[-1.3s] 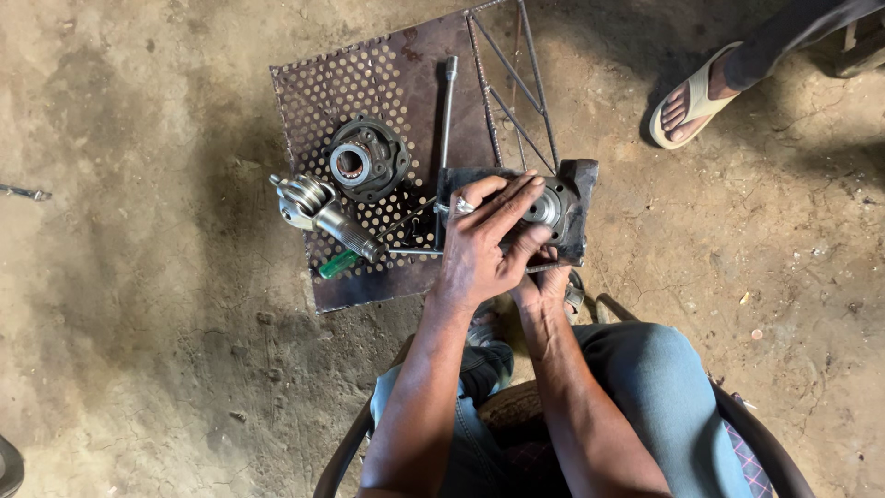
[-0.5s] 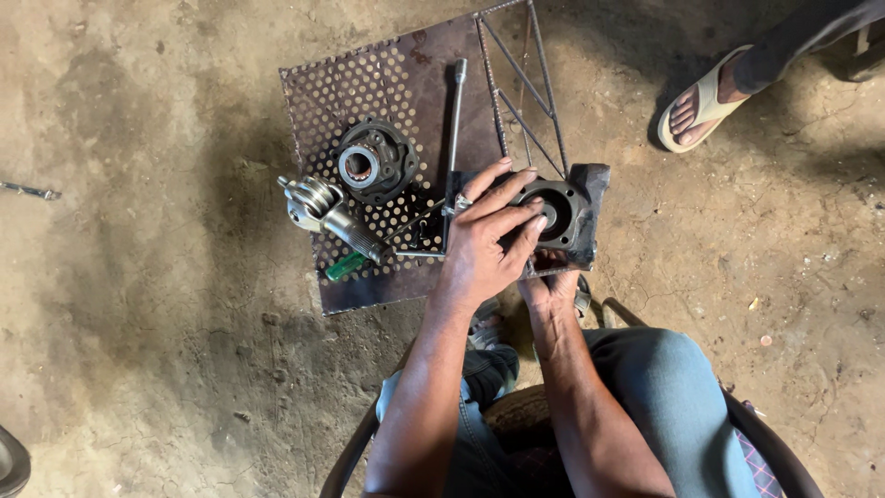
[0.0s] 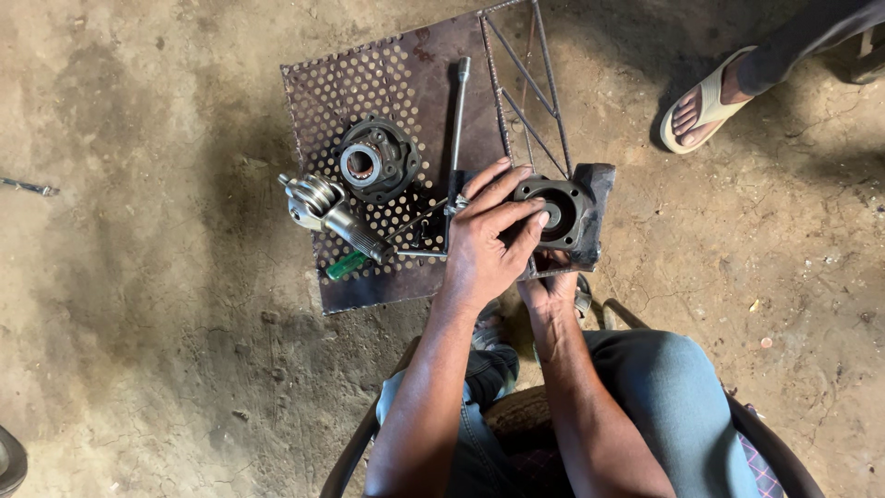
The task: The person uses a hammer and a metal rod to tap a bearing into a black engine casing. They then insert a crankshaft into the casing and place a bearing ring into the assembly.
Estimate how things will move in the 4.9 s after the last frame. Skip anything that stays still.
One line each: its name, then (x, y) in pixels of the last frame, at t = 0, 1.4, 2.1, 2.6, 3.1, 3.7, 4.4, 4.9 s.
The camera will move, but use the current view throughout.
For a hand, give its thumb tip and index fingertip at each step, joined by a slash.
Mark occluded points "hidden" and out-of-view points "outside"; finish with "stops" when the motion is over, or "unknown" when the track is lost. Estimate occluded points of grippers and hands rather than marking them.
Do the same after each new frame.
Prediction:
black cast metal casing: (549, 217) (547, 218) (545, 217) (545, 216) (544, 216) (542, 216) (528, 215) (530, 218)
left hand: (542, 216)/(540, 201) (526, 215)/(539, 203) (523, 215)/(540, 201) (523, 215)/(538, 202) (523, 215)/(536, 203) (521, 214)/(533, 203) (467, 181)/(460, 156) (491, 195)/(477, 166)
right hand: (555, 236)/(544, 216) (556, 232)/(543, 217) (558, 243)/(548, 220) (558, 239)/(549, 222) (557, 227)/(538, 212) (569, 232)/(546, 215) (569, 230)/(590, 183) (557, 262)/(563, 204)

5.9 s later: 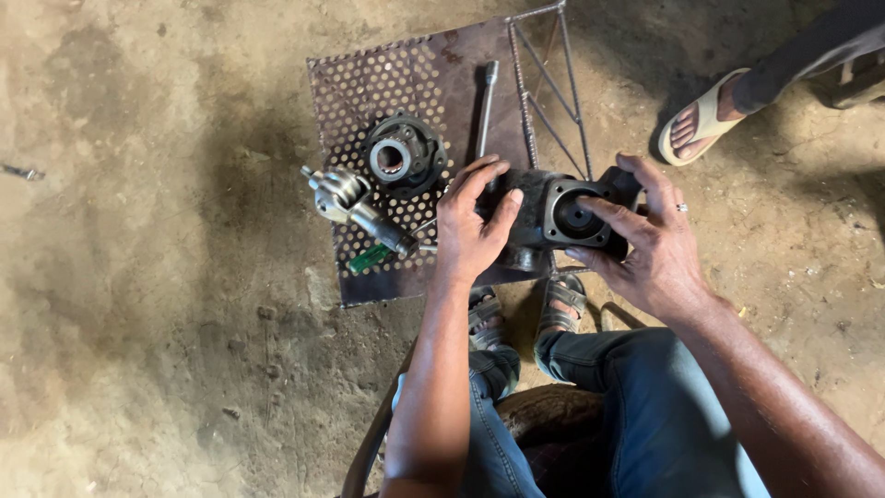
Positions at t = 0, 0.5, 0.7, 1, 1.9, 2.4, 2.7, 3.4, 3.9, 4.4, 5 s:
smooth steel bearing ring: (390, 158) (390, 158) (390, 158) (390, 158) (386, 157) (383, 156) (445, 166) (514, 202) (545, 223) (554, 222) hidden
caged roller bearing: hidden hidden hidden hidden hidden hidden (436, 175) (620, 204) (584, 210) (582, 213) (578, 216)
left hand: (514, 187)/(501, 164) (378, 181)/(378, 173) (423, 194)/(424, 191) (320, 185)/(310, 175) (411, 156)/(371, 130) (405, 153)/(355, 127) (465, 175)/(420, 120) (520, 213)/(519, 182) (582, 209)/(563, 192) (565, 210)/(567, 194) (562, 218)/(564, 197)
right hand: (575, 257)/(585, 200) (573, 252)/(599, 173) (574, 253)/(597, 174) (571, 254)/(592, 176) (577, 257)/(594, 184) (579, 254)/(594, 180) (613, 248)/(614, 187) (639, 209)/(640, 189) (607, 224)/(613, 205) (608, 218)/(606, 200) (629, 249)/(593, 212)

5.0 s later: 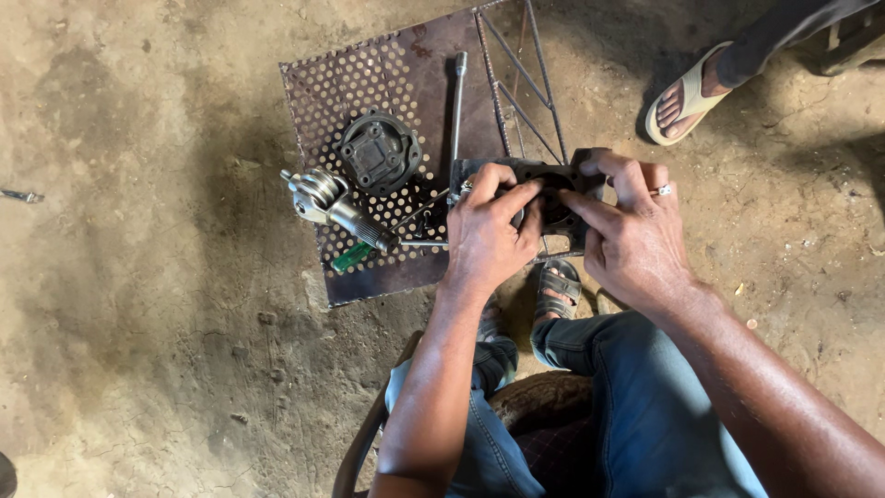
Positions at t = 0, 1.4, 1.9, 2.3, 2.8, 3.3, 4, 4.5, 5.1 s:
left hand: (536, 205)/(537, 185) (552, 238)/(540, 176) (545, 226)/(535, 173) (543, 223)/(535, 177) (543, 222)/(535, 182) (540, 216)/(532, 187) (541, 218)/(536, 185) (538, 216)/(533, 185) (532, 183)/(517, 151)
right hand: (604, 232)/(565, 198) (573, 218)/(580, 172) (572, 219)/(573, 173) (571, 221)/(566, 177) (569, 218)/(562, 181) (567, 219)/(569, 193) (564, 221)/(568, 194) (562, 220)/(567, 192) (563, 220)/(563, 204)

